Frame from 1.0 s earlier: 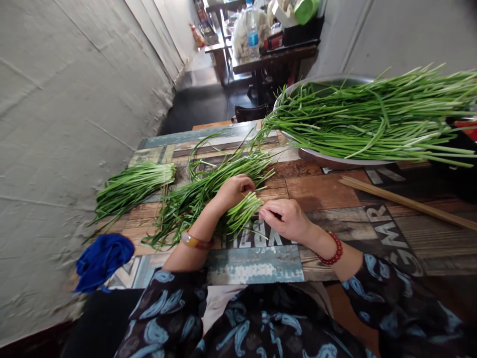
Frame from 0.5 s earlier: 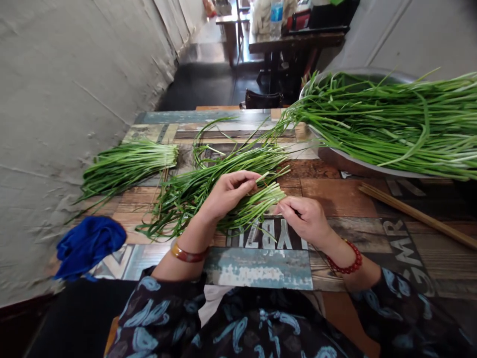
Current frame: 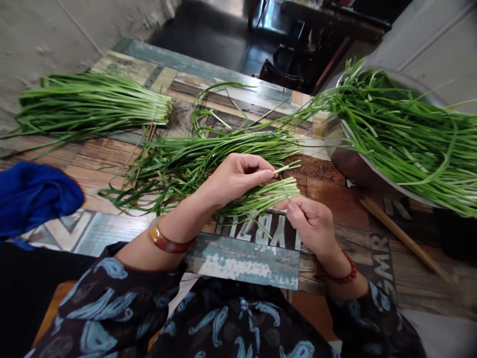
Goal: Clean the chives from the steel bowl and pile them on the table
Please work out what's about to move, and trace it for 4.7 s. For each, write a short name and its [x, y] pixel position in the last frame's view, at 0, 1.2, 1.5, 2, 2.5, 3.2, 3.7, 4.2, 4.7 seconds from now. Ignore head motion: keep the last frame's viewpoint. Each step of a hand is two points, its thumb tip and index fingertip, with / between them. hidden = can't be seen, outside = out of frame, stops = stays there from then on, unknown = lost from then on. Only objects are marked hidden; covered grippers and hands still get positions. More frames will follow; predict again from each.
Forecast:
left hand: [280, 176]/[275, 181] [279, 178]/[277, 184] [279, 179]/[275, 189] [277, 183]/[274, 191] [281, 189]/[271, 202] [281, 167]/[282, 166] [279, 165]/[275, 163] [279, 176]/[275, 174] [278, 180]/[271, 184]
right hand: [287, 205]/[276, 210] [286, 204]/[274, 210] [286, 204]/[275, 211] [284, 203]/[274, 211] [283, 203]/[275, 214] [287, 213]/[277, 225] [288, 209]/[278, 222] [289, 210]/[279, 222] [286, 206]/[276, 217]

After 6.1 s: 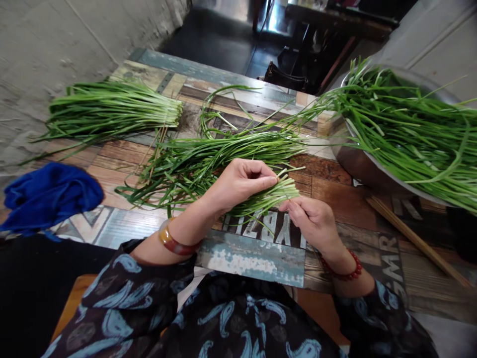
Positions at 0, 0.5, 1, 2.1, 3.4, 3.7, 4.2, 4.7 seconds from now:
small bunch of chives: [262, 201] [258, 203] [255, 203] [292, 218] hidden hidden hidden hidden
left hand: [280, 182]/[274, 189] [278, 185]/[269, 191] [285, 187]/[267, 199] unknown

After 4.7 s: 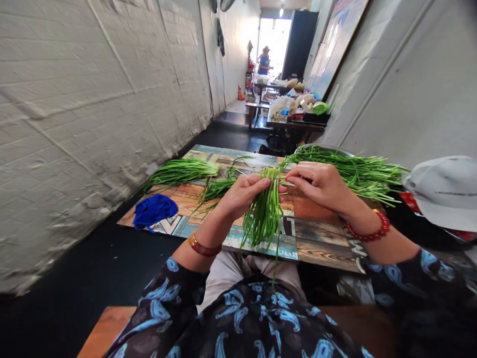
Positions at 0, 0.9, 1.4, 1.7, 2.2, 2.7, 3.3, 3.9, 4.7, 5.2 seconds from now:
small bunch of chives: [265, 207] [268, 211] [268, 215] [268, 216] [264, 218] [256, 198] [261, 214] [266, 214] stops
thin bamboo skewer: [283, 179] [285, 182] [285, 187] [285, 189] [285, 194] [287, 193] hidden hidden hidden hidden
left hand: [273, 181]/[283, 186] [278, 179]/[290, 181] [281, 183]/[291, 187] [281, 185]/[291, 188] [280, 190]/[284, 198] [272, 202]/[268, 203] [275, 216]/[276, 216] [274, 198]/[276, 200] [277, 190]/[276, 194] [279, 192]/[276, 196]
right hand: [287, 179]/[287, 186] [289, 185]/[288, 192] [289, 188]/[284, 193] [288, 190]/[286, 198] [287, 195]/[285, 201] [286, 196]/[279, 194] [285, 204]/[285, 211] [287, 205]/[284, 208] [283, 198]/[278, 197] [282, 199]/[277, 197]

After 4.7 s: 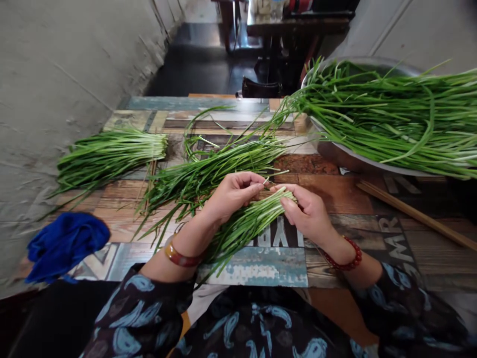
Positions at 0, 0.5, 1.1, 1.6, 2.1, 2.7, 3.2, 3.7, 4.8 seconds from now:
small bunch of chives: [250, 222] [252, 223] [253, 226] [254, 224] [254, 223] [254, 226] [254, 226] [255, 226] [261, 234]
left hand: [268, 187]/[267, 190] [272, 191]/[267, 193] [274, 191]/[270, 194] [276, 191]/[271, 192] [274, 189]/[271, 192] [269, 189]/[268, 197] [268, 190]/[270, 196] [278, 194]/[275, 197] [295, 209]/[286, 185]
right hand: [279, 199]/[270, 194] [277, 198]/[269, 193] [275, 197]/[267, 195] [276, 196]/[266, 194] [277, 197]/[266, 195] [276, 196]/[274, 200] [277, 196]/[278, 202] [276, 201]/[277, 200] [285, 208]/[280, 178]

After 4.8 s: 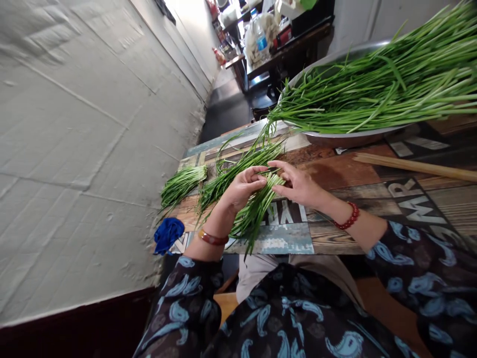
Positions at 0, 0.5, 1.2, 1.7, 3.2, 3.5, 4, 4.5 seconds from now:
small bunch of chives: [257, 206] [258, 208] [257, 212] [260, 209] [266, 197] stops
left hand: [270, 183]/[270, 172] [273, 183]/[270, 170] [279, 186]/[274, 190] [277, 179]/[276, 182] [271, 169]/[272, 173] stops
right hand: [273, 188]/[267, 168] [274, 188]/[268, 180] [276, 191]/[276, 177] [283, 194]/[292, 197] [289, 182]/[292, 188] stops

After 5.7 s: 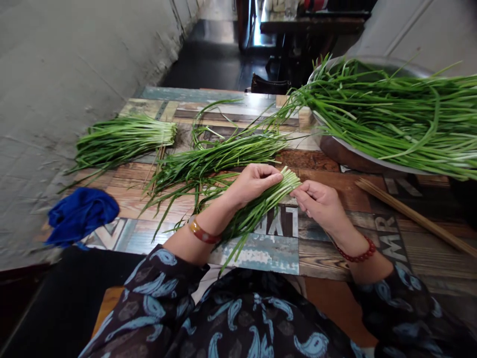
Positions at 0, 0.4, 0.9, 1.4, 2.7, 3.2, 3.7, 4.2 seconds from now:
small bunch of chives: [258, 205] [257, 204] [260, 204] [260, 205] [264, 201] [266, 199] [265, 198] [261, 203]
left hand: [288, 176]/[286, 187] [258, 158]/[258, 160] [255, 161]/[254, 164] [279, 168]/[274, 169] [287, 169]/[279, 172] [287, 171]/[278, 173] [290, 173]/[288, 178] [288, 173]/[284, 180]

